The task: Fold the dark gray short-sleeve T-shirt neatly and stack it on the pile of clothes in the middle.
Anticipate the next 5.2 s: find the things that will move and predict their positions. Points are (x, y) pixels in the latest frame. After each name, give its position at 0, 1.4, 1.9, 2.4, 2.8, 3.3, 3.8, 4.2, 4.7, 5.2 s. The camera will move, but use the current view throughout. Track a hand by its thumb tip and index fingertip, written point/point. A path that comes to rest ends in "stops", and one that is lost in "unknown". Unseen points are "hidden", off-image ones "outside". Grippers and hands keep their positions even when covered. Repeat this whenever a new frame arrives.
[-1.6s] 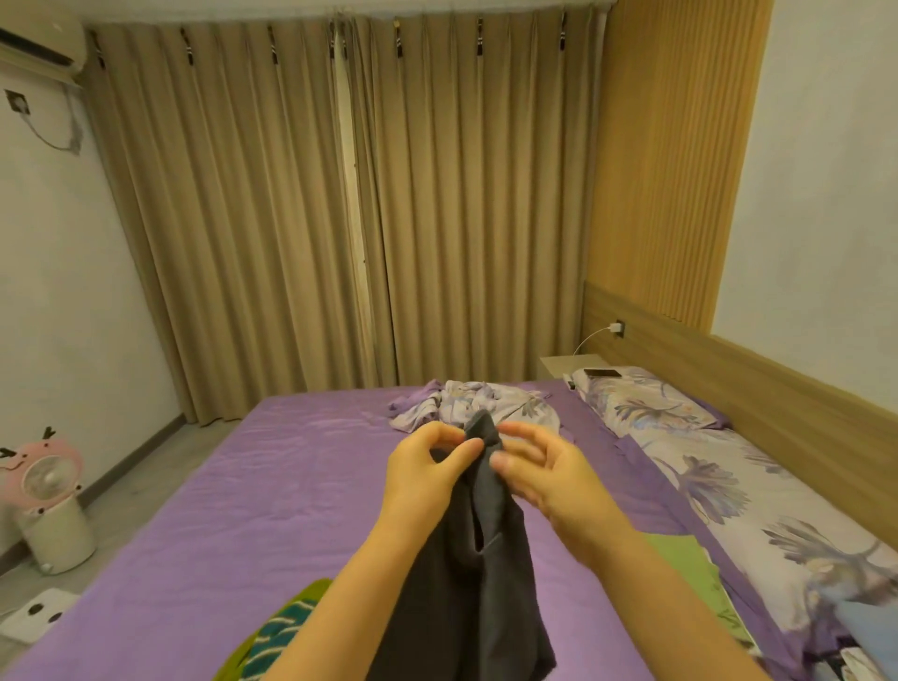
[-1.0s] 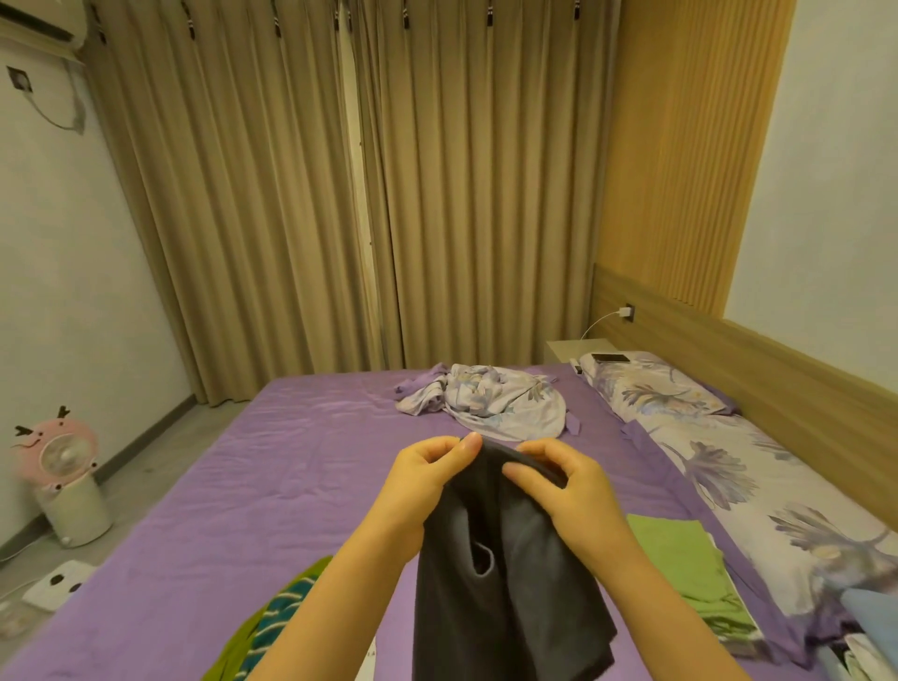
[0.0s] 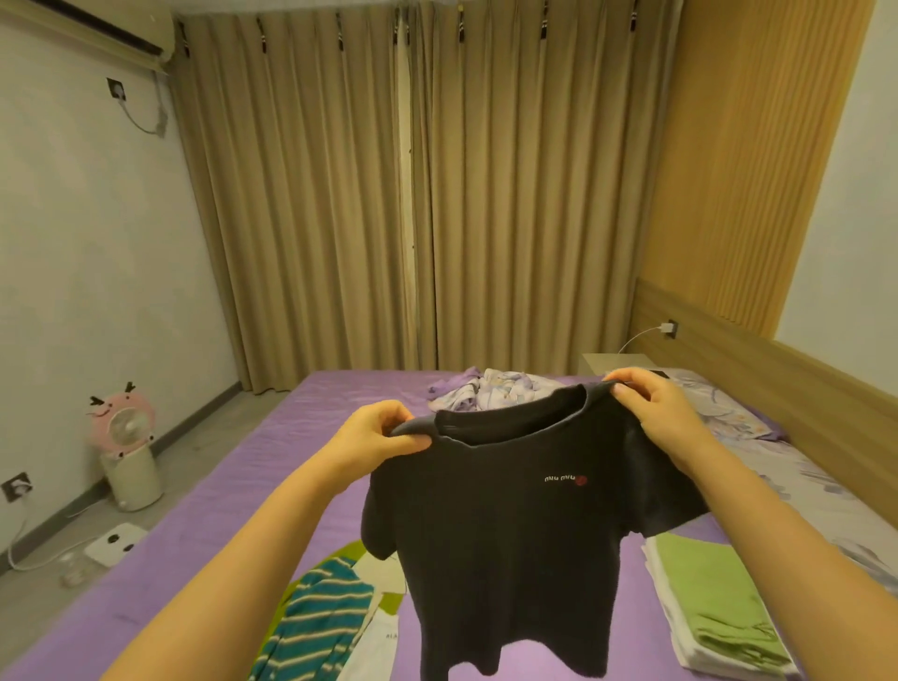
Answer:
dark gray T-shirt: (508, 527) (429, 548) (486, 620) outside (526, 646) (525, 643) (515, 623) (520, 647) (514, 625) (520, 635)
left hand: (427, 436)/(420, 433) (330, 402)/(327, 408) (389, 453)/(381, 459) (433, 590)/(431, 601) (441, 557)/(437, 566) (459, 546)/(460, 550) (470, 542)/(465, 529) (561, 592)/(559, 573) (593, 604)/(576, 556) (523, 612)/(512, 600)
right hand: (613, 385)/(599, 380) (595, 424)/(594, 418) (602, 451)/(609, 450) (599, 589)/(607, 595) (584, 555)/(585, 564) (578, 559)/(580, 567) (565, 547)/(565, 537) (590, 580)/(598, 580) (586, 586)/(596, 571) (564, 579)/(566, 561)

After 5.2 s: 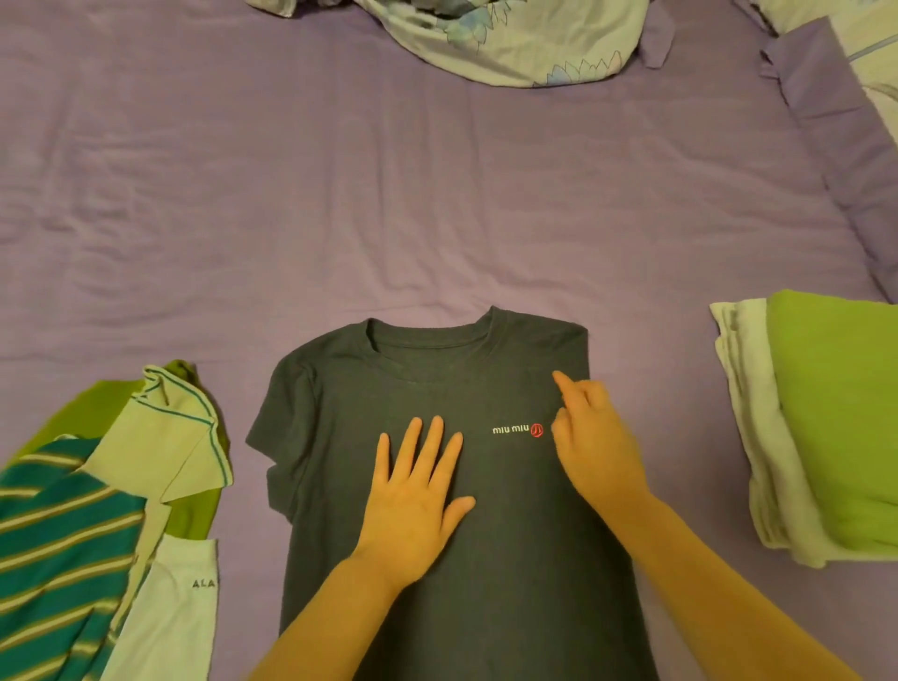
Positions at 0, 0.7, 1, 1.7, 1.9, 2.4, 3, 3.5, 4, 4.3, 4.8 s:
dark gray T-shirt: (466, 541) (453, 539) (432, 537) (435, 538) (432, 532) (446, 525) (462, 582) (437, 652) (445, 587) (443, 540) (442, 462)
left hand: (471, 498)/(450, 452) (301, 408)/(286, 394) (237, 369)/(251, 385) (270, 434)/(256, 407) (303, 429)/(275, 377) (372, 454)/(350, 396) outside outside outside/(287, 664) (278, 600)/(279, 561) (264, 385)/(275, 393)
right hand: (556, 410)/(561, 367) (333, 434)/(342, 391) (299, 446)/(318, 389) (293, 469)/(305, 401) (332, 489)/(343, 428) (356, 496)/(377, 434) outside/(425, 652) outside outside (513, 585)/(541, 594) (525, 389)/(556, 400)

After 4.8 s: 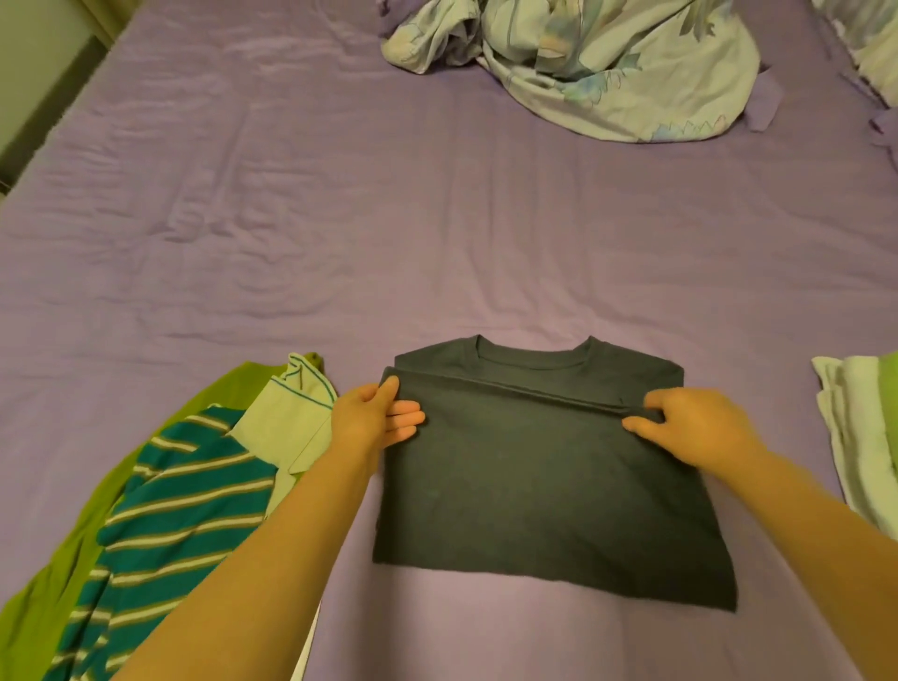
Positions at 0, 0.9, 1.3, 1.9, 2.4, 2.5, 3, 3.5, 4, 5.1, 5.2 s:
dark gray T-shirt: (544, 470) (536, 457) (541, 460) (480, 443) (490, 444) (492, 444) (568, 468) outside (880, 468) outside outside
left hand: (394, 380)/(400, 388) (493, 411)/(478, 378) (498, 416)/(478, 375) (388, 365)/(430, 363) (434, 414)/(403, 411) (446, 421)/(424, 415) (504, 447)/(504, 425) outside outside outside outside
right hand: (626, 415)/(657, 429) (641, 407)/(675, 370) (655, 427)/(675, 406) (416, 429)/(441, 366) (504, 436)/(540, 415) (503, 440)/(524, 433) (645, 478)/(657, 439) outside outside outside outside

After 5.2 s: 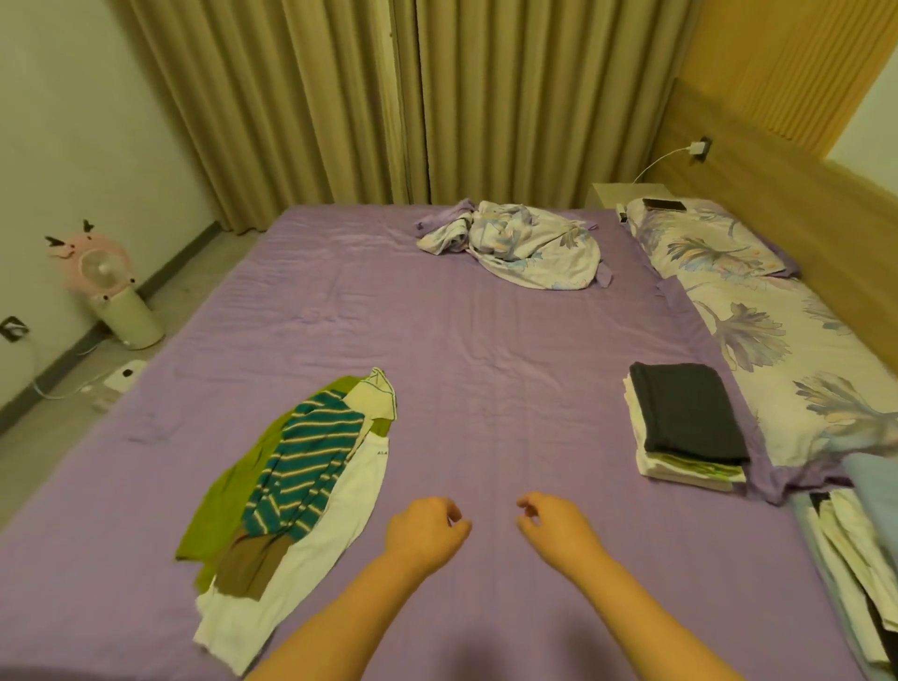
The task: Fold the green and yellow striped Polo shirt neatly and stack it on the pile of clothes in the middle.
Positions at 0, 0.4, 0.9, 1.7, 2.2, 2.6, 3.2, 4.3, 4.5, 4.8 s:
green and yellow striped polo shirt: (302, 463) (302, 463) (302, 463) (302, 463) (368, 520) (337, 507) (317, 363) (469, 385) (466, 353) (455, 351)
left hand: (469, 513)/(459, 515) (343, 590)/(335, 586) (276, 597)/(270, 593) (264, 445)/(262, 457) (308, 420)/(306, 415) (284, 373)/(287, 366) (200, 228)/(203, 224) (415, 183)/(420, 205) (353, 146)/(357, 171) (299, 176)/(298, 198)
right hand: (517, 511)/(517, 494) (381, 577)/(384, 558) (359, 551)/(364, 549) (304, 453)/(314, 460) (316, 449)/(317, 455) (289, 383)/(307, 360) (242, 263)/(244, 268) (434, 203)/(441, 216) (491, 236)/(484, 254) (519, 247)/(517, 247)

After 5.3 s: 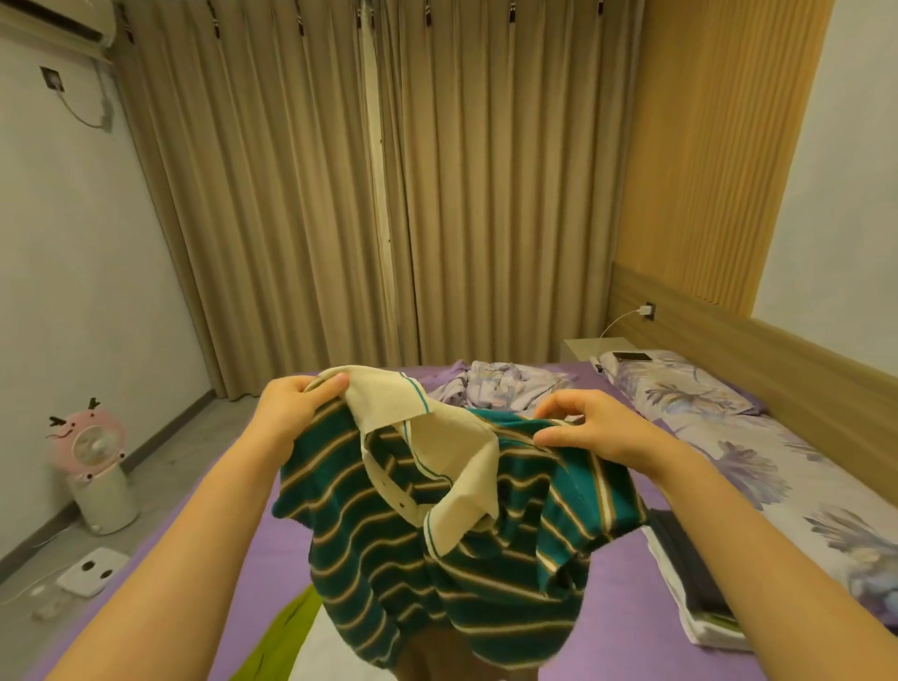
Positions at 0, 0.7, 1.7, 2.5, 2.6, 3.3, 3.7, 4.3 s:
green and yellow striped polo shirt: (449, 527) (437, 488) (380, 591) outside outside outside outside (487, 667)
left hand: (348, 373)/(345, 392) (333, 334)/(340, 355) (286, 408)/(296, 423) (360, 495)/(363, 509) (383, 512)/(385, 521) (455, 581)/(430, 611) (452, 627)/(448, 647) (451, 581)/(451, 589)
right hand: (531, 434)/(530, 426) (523, 425)/(515, 435) (493, 476)/(478, 462) (613, 475)/(593, 485) (620, 485)/(607, 500) (605, 604)/(616, 590) (568, 642)/(573, 650) (532, 595)/(528, 593)

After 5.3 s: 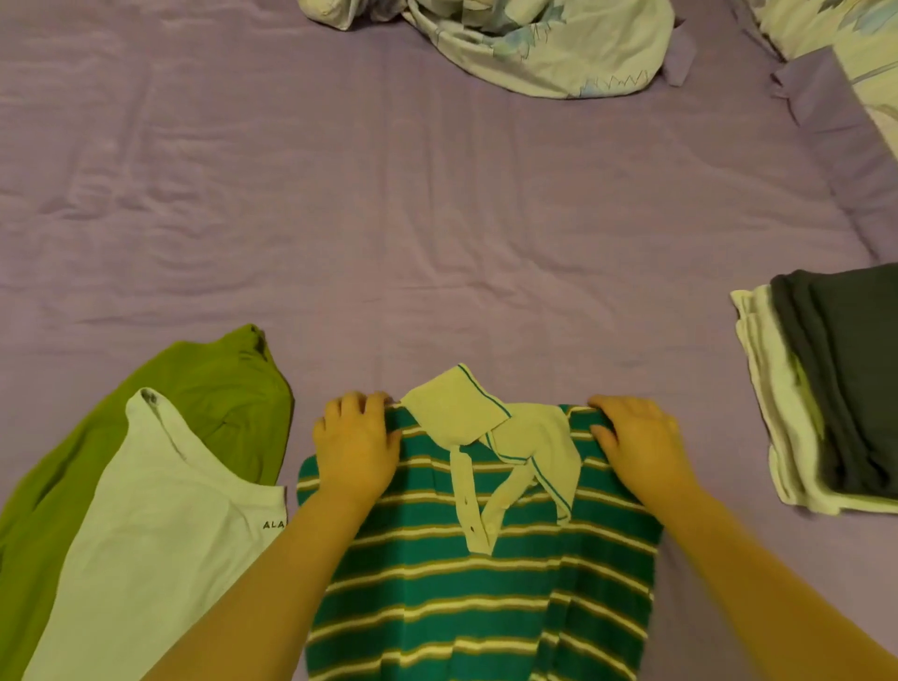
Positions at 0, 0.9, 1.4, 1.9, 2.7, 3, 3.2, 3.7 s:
green and yellow striped polo shirt: (480, 569) (490, 553) (478, 557) (477, 574) (479, 581) stops
left hand: (394, 422)/(382, 397) (434, 370)/(431, 370) (474, 475)/(490, 462) (478, 517)/(476, 505) (481, 513)/(475, 499) (486, 511)/(475, 502) (485, 516)/(478, 506) (478, 513)/(484, 500)
right hand: (595, 420)/(592, 398) (531, 360)/(526, 357) (537, 407)/(534, 401) (492, 518)/(493, 514) (495, 513)/(496, 537) (498, 517)/(488, 523) (483, 533)/(483, 518) (495, 514)/(480, 515)

